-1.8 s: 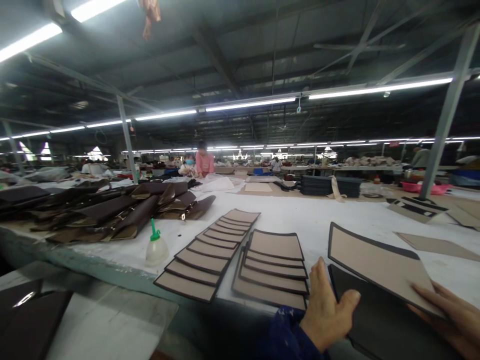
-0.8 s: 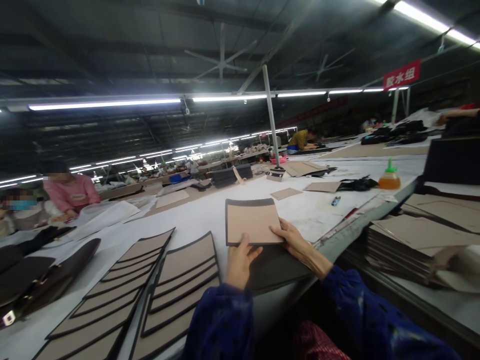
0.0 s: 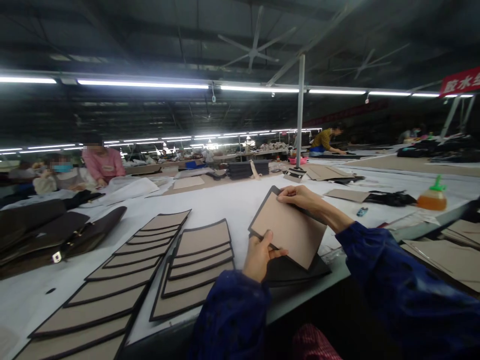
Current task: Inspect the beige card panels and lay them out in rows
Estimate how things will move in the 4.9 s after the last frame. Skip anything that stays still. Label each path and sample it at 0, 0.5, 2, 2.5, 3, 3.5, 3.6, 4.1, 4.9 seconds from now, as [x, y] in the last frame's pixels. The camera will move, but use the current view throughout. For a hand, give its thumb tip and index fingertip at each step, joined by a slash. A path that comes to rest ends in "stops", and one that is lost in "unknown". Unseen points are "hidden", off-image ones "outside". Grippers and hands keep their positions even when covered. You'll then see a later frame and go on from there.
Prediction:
beige card panel with black border: [289, 227] [289, 228] [265, 211] [267, 209] [271, 211] [274, 214] [275, 214] [276, 215] [261, 206]
left hand: [274, 226]/[273, 230] [271, 225]/[274, 232] [250, 219]/[257, 220] [252, 221]/[259, 221] [256, 221]/[264, 222] [260, 222]/[266, 223] [261, 222]/[266, 224] [265, 224]/[270, 229] [252, 219]/[258, 219]

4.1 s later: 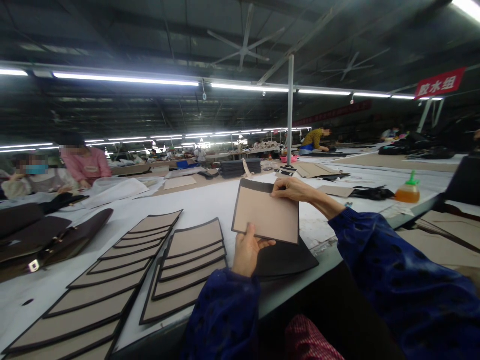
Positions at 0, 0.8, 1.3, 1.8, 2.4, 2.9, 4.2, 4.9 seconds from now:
beige card panel with black border: [267, 212] [252, 204] [261, 205] [262, 206] [266, 208] [264, 205] [278, 212] [280, 215]
left hand: [256, 221]/[261, 226] [243, 217]/[249, 216] [240, 219]/[245, 216] [244, 221]/[246, 219] [248, 220]/[249, 220] [247, 220]/[248, 220] [265, 226]/[272, 233] [265, 226]/[272, 230]
right hand: [273, 194]/[276, 197] [277, 214]/[273, 219] [286, 215]/[284, 220] [293, 200]/[287, 192] [287, 190]/[291, 197] [289, 197]/[282, 200] [280, 194]/[278, 193] [275, 196]/[283, 198]

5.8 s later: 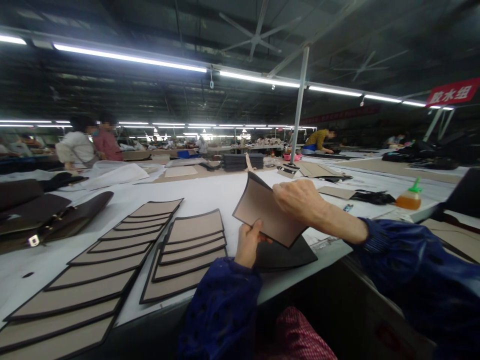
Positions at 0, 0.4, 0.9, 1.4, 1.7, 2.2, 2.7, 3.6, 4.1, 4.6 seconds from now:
beige card panel with black border: [271, 211] [279, 209] [282, 211] [278, 211] [258, 205] [247, 201] [239, 184] [207, 218] stops
beige card panel: hidden hidden hidden hidden hidden hidden hidden [434, 249] [434, 249] [399, 242]
left hand: [264, 218]/[267, 221] [262, 214]/[269, 219] [263, 216]/[270, 220] [261, 215]/[265, 214] [250, 212]/[255, 217] [234, 209]/[250, 212] [254, 214]/[259, 217] [265, 224]/[267, 226] [264, 221]/[265, 224] [264, 219]/[262, 217]
right hand: [279, 191]/[281, 193] [278, 189]/[283, 191] [280, 191]/[285, 196] [287, 199]/[290, 204] [280, 185]/[280, 176] [271, 212]/[266, 202] [255, 195]/[253, 187] [287, 205]/[287, 198] unknown

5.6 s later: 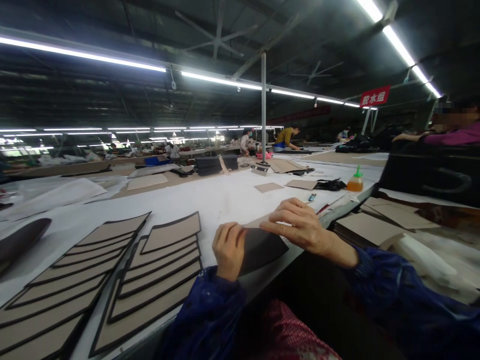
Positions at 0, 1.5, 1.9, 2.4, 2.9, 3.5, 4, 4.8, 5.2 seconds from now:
beige card panel: [259, 223] [255, 227] [254, 240] [254, 243] [253, 243] [254, 244] [256, 244] [255, 242] [260, 216]
black backing sheet: [259, 248] [259, 248] [259, 248] [259, 248] [259, 248] [259, 248] [255, 244] [254, 242] [259, 216]
left hand: [245, 229]/[245, 229] [224, 240]/[226, 248] [227, 249]/[228, 258] [227, 251]/[227, 259] [225, 251]/[226, 259] [227, 252]/[226, 257] [228, 258]/[244, 253] [228, 257]/[243, 254] [224, 243]/[223, 240]
right hand: [275, 228]/[261, 228] [285, 227]/[287, 225] [282, 241]/[284, 238] [282, 246]/[284, 244] [283, 249]/[283, 247] [281, 250]/[273, 249] [266, 218]/[264, 220] [258, 212]/[260, 220] [271, 212]/[267, 211]

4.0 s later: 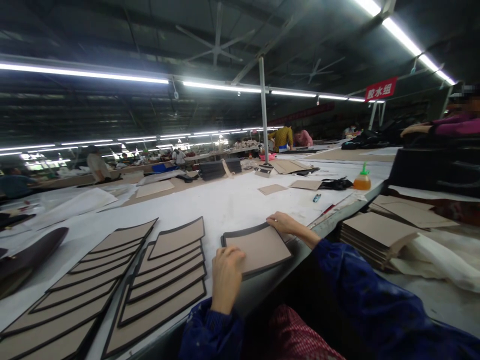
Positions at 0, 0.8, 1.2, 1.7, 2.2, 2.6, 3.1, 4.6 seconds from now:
beige card panel: [257, 248] [256, 245] [260, 220] [253, 216] [256, 221] [262, 222] [261, 224] [244, 214]
black backing sheet: [257, 248] [253, 246] [260, 219] [254, 214] [242, 223] [238, 230] [239, 231] [215, 222]
left hand: [231, 263]/[247, 257] [231, 261]/[246, 258] [226, 248]/[225, 244] [244, 225]/[246, 229] [237, 228]/[238, 228] [239, 229]/[242, 229] [239, 229]/[241, 229] [224, 224]/[232, 225]
right hand: [269, 221]/[267, 223] [259, 215]/[263, 223] [273, 215]/[270, 214] [271, 210]/[271, 207] [266, 195]/[266, 186] [264, 201]/[266, 205] [261, 203]/[264, 207] [266, 224]/[267, 228]

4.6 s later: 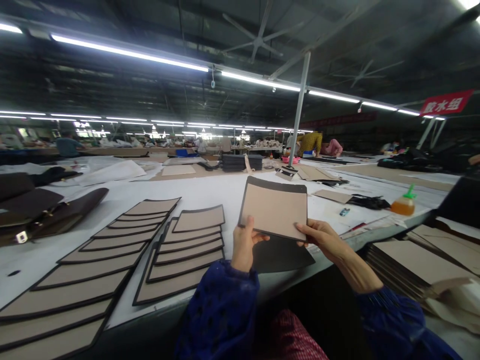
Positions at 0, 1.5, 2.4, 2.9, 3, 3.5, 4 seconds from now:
beige card panel: [274, 210] [279, 209] [280, 213] [295, 220] [295, 220] [291, 221] [286, 221]
black backing sheet: [274, 208] [279, 207] [281, 211] [297, 218] [297, 219] [293, 219] [287, 219]
left hand: [254, 215]/[259, 218] [270, 222]/[271, 228] [271, 223]/[273, 234] [279, 229]/[281, 238] [279, 229]/[280, 237] [277, 228]/[276, 236] [273, 228]/[273, 237]
right hand: [295, 225]/[294, 230] [298, 228]/[297, 232] [312, 204]/[313, 189] [311, 208]/[309, 211] [308, 209]/[309, 212] [304, 206]/[311, 211] [302, 206]/[310, 209]

